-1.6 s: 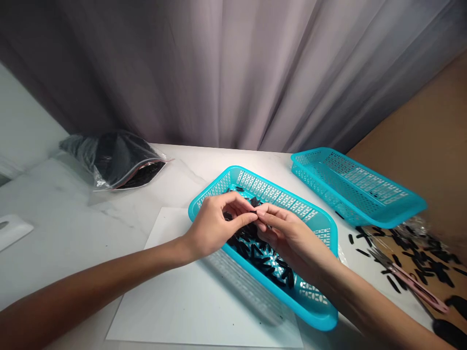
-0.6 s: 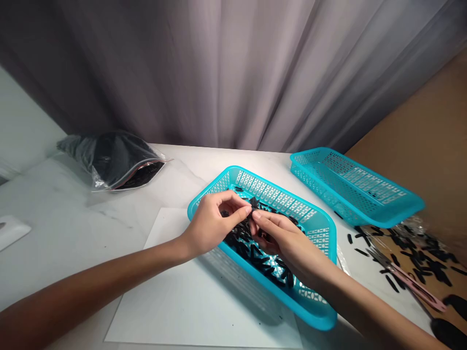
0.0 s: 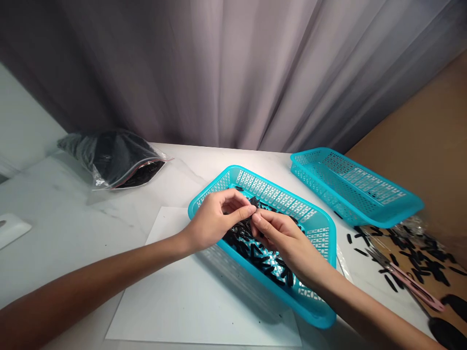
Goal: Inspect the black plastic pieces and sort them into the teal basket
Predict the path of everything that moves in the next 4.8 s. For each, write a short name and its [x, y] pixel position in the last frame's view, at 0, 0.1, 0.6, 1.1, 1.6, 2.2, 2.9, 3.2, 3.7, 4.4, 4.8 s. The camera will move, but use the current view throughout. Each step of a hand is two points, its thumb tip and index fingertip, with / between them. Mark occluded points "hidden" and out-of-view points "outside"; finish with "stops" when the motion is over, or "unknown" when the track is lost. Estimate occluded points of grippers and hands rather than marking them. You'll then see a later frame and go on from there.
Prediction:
small bunch of black plastic pieces: [255, 212] [256, 214] [252, 219] [250, 222] [250, 224] [250, 224] [251, 220] [250, 217] [252, 216] [252, 219] [251, 222]
left hand: [258, 208]/[251, 212] [260, 210]/[250, 219] [260, 211]/[235, 236] [259, 210]/[232, 235] [260, 211]/[246, 244] [259, 213]/[251, 248] [260, 213]/[251, 250] [254, 202]/[241, 234] [255, 207]/[240, 231] [258, 208]/[237, 232] [256, 210]/[232, 235]
right hand: [250, 211]/[260, 237] [251, 211]/[260, 237] [249, 217]/[256, 243] [246, 223]/[257, 250] [241, 230]/[252, 252] [243, 229]/[250, 253] [250, 218]/[250, 250] [250, 217]/[255, 247] [251, 216]/[257, 247] [252, 223]/[249, 248] [251, 226]/[249, 253]

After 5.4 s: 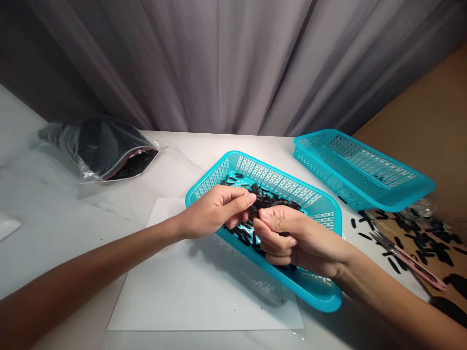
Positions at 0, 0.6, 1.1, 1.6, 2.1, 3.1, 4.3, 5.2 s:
small bunch of black plastic pieces: [254, 209] [254, 206] [254, 206] [255, 206] [256, 203] [257, 198] [264, 214] [261, 218]
left hand: [258, 196]/[240, 219] [257, 195]/[242, 215] [258, 196]/[242, 213] [254, 194]/[241, 208] [255, 195]/[245, 204] [252, 189]/[247, 201] [260, 200]/[254, 192] [254, 216]/[263, 199]
right hand: [256, 217]/[275, 238] [251, 210]/[251, 233] [253, 211]/[252, 232] [258, 202]/[255, 230] [262, 202]/[283, 228] [273, 197]/[284, 224] [266, 184]/[254, 197] [260, 191]/[248, 191]

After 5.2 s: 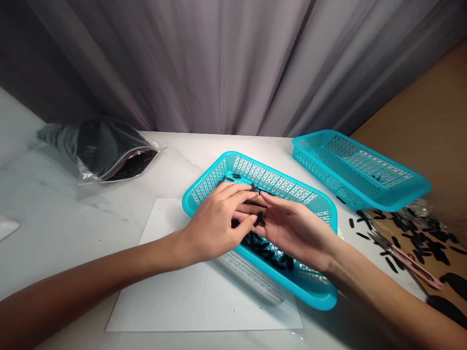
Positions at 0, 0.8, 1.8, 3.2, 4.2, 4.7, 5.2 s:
small bunch of black plastic pieces: [259, 218] [250, 207] [257, 201] [256, 200] [256, 199] [255, 199] [246, 200]
left hand: [252, 216]/[261, 199] [251, 209]/[251, 207] [252, 203]/[252, 200] [254, 203]/[253, 199] [251, 200]/[253, 199] [250, 197]/[254, 201] [251, 203]/[253, 190]
right hand: [258, 191]/[246, 191] [252, 202]/[241, 200] [262, 194]/[262, 198] [258, 195]/[268, 208] [260, 193]/[263, 208] [260, 192]/[261, 209] [261, 189]/[250, 194]

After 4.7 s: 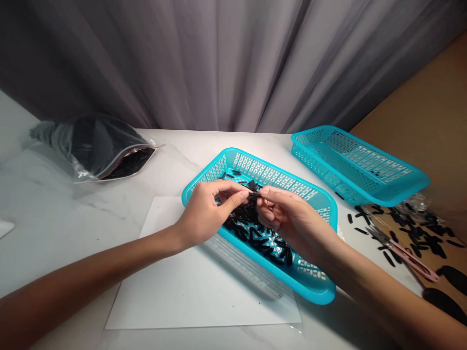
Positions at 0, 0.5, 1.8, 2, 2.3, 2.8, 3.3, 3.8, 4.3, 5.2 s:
small bunch of black plastic pieces: [253, 195] [244, 197] [250, 198] [250, 197] [251, 197] [254, 196] [254, 199] [251, 208] [252, 204] [251, 201]
left hand: [248, 193]/[252, 198] [250, 200]/[252, 187] [247, 200]/[249, 190] [247, 199]/[249, 189] [249, 200]/[249, 195] [250, 196]/[249, 198] [250, 203]/[251, 202] [249, 213]/[246, 215] [252, 207]/[247, 204] [246, 205]/[247, 202]
right hand: [258, 188]/[259, 205] [260, 185]/[248, 190] [253, 195]/[252, 196] [251, 193]/[252, 199] [254, 191]/[256, 200] [254, 190]/[259, 203] [254, 192]/[259, 201] [249, 200]/[257, 208] [254, 191]/[256, 198] [257, 197]/[261, 193]

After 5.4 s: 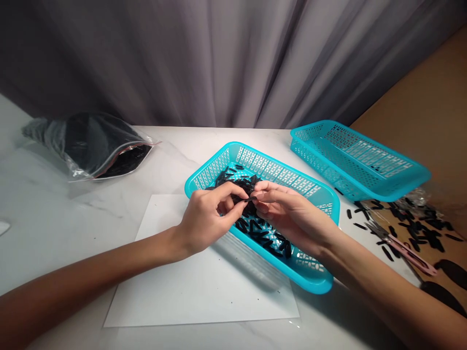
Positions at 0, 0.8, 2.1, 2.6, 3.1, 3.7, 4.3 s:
left hand: [242, 202]/[245, 199] [249, 203]/[254, 202] [245, 194]/[243, 192] [244, 189]/[242, 194] [223, 170]/[226, 151] [148, 193]/[149, 176] [134, 180]/[118, 159]
right hand: [255, 195]/[259, 190] [266, 177]/[246, 181] [255, 188]/[256, 195] [254, 189]/[257, 197] [259, 188]/[259, 194] [365, 195]/[369, 180] [296, 306]/[296, 279]

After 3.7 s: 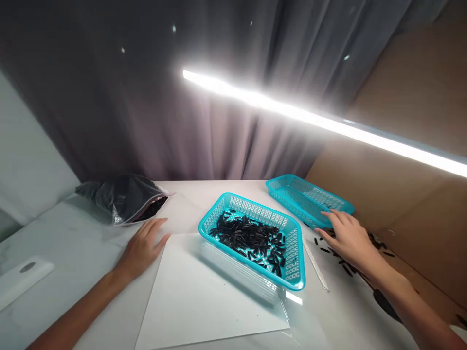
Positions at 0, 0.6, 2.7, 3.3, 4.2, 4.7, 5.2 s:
clear zip bag of black pieces: [127, 197] [127, 197] [133, 204] [136, 205] [142, 208] stops
heap of black plastic pieces: hidden hidden [157, 226] [159, 225] [165, 232] stops
left hand: [170, 232]/[170, 219] [157, 223]/[149, 207] [120, 208]/[112, 198] [111, 207]/[103, 203] [118, 205]/[112, 203] [120, 205]/[113, 201] [116, 205]/[110, 200]
right hand: [316, 224]/[318, 214] [284, 310]/[278, 283] [123, 208]/[124, 198] [122, 207]/[122, 198] [129, 218]/[129, 210] [123, 213]/[123, 208] [130, 220]/[133, 215]

